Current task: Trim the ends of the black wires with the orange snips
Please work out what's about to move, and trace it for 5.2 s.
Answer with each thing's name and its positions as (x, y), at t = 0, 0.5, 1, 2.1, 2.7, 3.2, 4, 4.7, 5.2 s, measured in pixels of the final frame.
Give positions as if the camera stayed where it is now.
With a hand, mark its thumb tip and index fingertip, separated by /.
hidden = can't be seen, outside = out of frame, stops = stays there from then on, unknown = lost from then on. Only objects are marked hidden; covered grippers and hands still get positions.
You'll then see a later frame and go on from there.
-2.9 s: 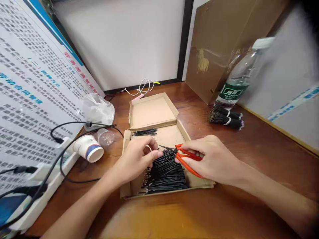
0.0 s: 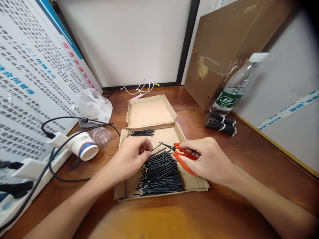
left hand: (146, 152)/(152, 154) (149, 151)/(156, 141) (152, 143)/(156, 150) (157, 152)/(159, 160) (158, 153)/(159, 152) (158, 153)/(156, 153) stops
right hand: (179, 153)/(177, 154) (178, 151)/(178, 155) (179, 153)/(178, 156) (178, 158)/(176, 158) (178, 156)/(176, 158) (178, 157)/(179, 161) (177, 158)/(177, 160) (178, 158)/(179, 163) (178, 156)/(181, 161)

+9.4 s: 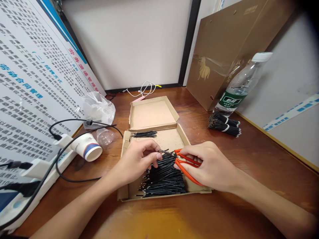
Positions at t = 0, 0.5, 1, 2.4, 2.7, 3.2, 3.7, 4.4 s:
left hand: (161, 155)/(161, 158) (161, 155)/(162, 157) (160, 155)/(161, 158) (160, 154)/(159, 159) (160, 154)/(159, 160) (160, 154)/(161, 159) (161, 154)/(161, 159) (158, 148)/(161, 157)
right hand: (179, 162)/(180, 164) (179, 159)/(182, 164) (181, 158)/(184, 165) (180, 156)/(180, 158) (181, 158)/(181, 161) (180, 160)/(179, 161) (180, 158)/(179, 161) (180, 155)/(178, 155)

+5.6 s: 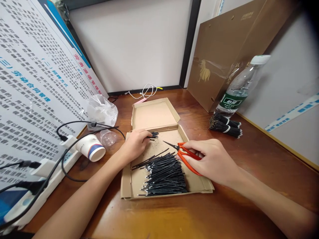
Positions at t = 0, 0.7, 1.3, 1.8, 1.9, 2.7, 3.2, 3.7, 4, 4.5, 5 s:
orange-handled snips: (185, 153) (185, 153) (184, 153) (184, 155) (184, 155) (183, 158) stops
left hand: (148, 138)/(153, 139) (153, 148)/(157, 149) (150, 157)/(150, 162) (156, 150)/(157, 151) (156, 150)/(158, 152) (159, 151)/(160, 157) (160, 150)/(160, 156) (159, 151)/(161, 155) stops
right hand: (181, 151)/(183, 155) (183, 151)/(183, 156) (182, 152)/(182, 156) (182, 155)/(181, 156) (182, 156)/(183, 159) (181, 158)/(180, 161) (181, 160)/(180, 161) (181, 160)/(182, 163) (181, 156)/(179, 159) (180, 158)/(181, 162) (180, 160)/(184, 164)

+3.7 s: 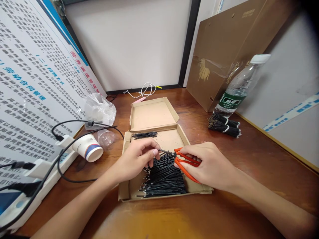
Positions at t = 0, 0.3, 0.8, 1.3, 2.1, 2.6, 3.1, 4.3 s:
short black wire: (157, 151) (156, 150) (157, 150) (157, 150) (156, 150) (156, 151) (156, 150) (148, 141)
left hand: (158, 152)/(159, 155) (158, 151)/(159, 156) (158, 152)/(158, 155) (159, 153)/(158, 155) (160, 153)/(157, 154) (160, 153)/(157, 153) (161, 153)/(156, 153) (147, 142)/(149, 144)

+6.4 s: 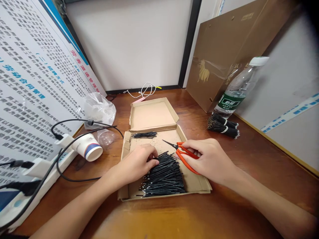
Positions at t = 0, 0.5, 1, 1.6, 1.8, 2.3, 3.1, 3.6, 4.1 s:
orange-handled snips: (183, 152) (182, 152) (183, 151) (184, 149) (186, 142) (185, 145) (178, 153) (177, 154) (182, 154)
short black wire: hidden (160, 155) (160, 154) (163, 154) (171, 153) (171, 154) (168, 160) (170, 161) (162, 154)
left hand: (157, 161)/(156, 160) (154, 159)/(155, 164) (153, 155)/(155, 159) (156, 152)/(156, 157) (158, 153)/(158, 159) (158, 154)/(158, 159) (164, 162)/(167, 166) (167, 163)/(168, 169) (161, 154)/(163, 160)
right hand: (181, 150)/(183, 156) (180, 151)/(182, 156) (181, 150)/(181, 154) (181, 149)/(180, 150) (183, 147)/(178, 143) (179, 152)/(177, 145) (176, 160)/(171, 153) (178, 160)/(171, 156) (174, 162)/(176, 158)

